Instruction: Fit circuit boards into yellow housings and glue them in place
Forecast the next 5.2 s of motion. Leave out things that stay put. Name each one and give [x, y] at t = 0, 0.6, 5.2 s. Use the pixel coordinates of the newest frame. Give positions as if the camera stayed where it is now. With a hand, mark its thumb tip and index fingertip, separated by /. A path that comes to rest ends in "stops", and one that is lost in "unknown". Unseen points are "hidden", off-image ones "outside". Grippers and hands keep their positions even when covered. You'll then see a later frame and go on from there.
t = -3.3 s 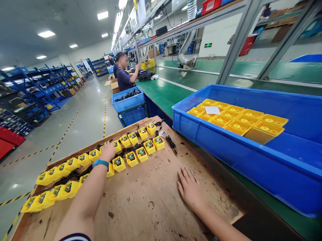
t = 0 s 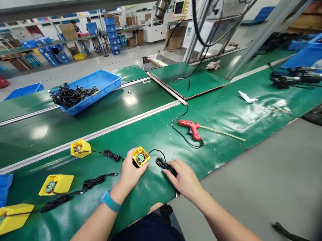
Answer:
yellow housing with circuit board and cable: [141, 157] outside hidden
left hand: [146, 163]/[137, 149] outside unknown
right hand: [165, 168]/[166, 166] outside outside

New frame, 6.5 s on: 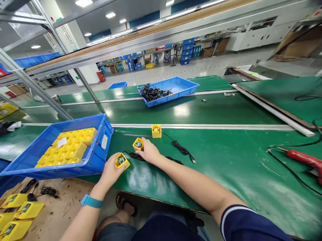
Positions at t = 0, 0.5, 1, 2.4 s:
yellow housing with circuit board and cable: [121, 161] [86, 215] outside outside
yellow housing with circuit board and cable: [138, 145] [129, 167] hidden outside
left hand: [124, 164]/[120, 154] [85, 221]/[75, 209] outside unknown
right hand: [137, 152]/[141, 139] [126, 176]/[124, 162] unknown

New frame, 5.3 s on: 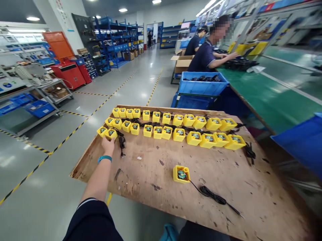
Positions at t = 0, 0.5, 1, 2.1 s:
yellow housing with circuit board and cable: [182, 174] [182, 174] [182, 174] [141, 166]
left hand: [112, 136]/[107, 135] [118, 132]/[114, 129] unknown

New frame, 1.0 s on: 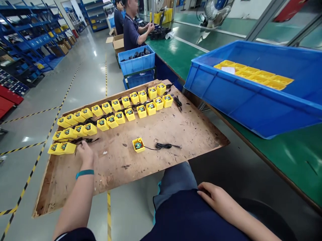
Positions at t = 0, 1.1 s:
yellow housing with circuit board and cable: [138, 145] [103, 162]
right hand: [197, 190]/[197, 193] [130, 150]/[131, 150]

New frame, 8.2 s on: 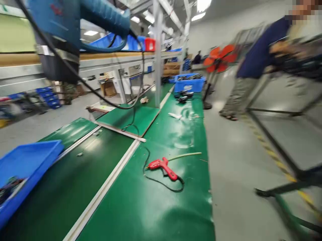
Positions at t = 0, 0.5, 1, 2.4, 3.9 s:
shallow blue tray of cabled circuit boards: [23, 174] outside [52, 205] [35, 225] [35, 225]

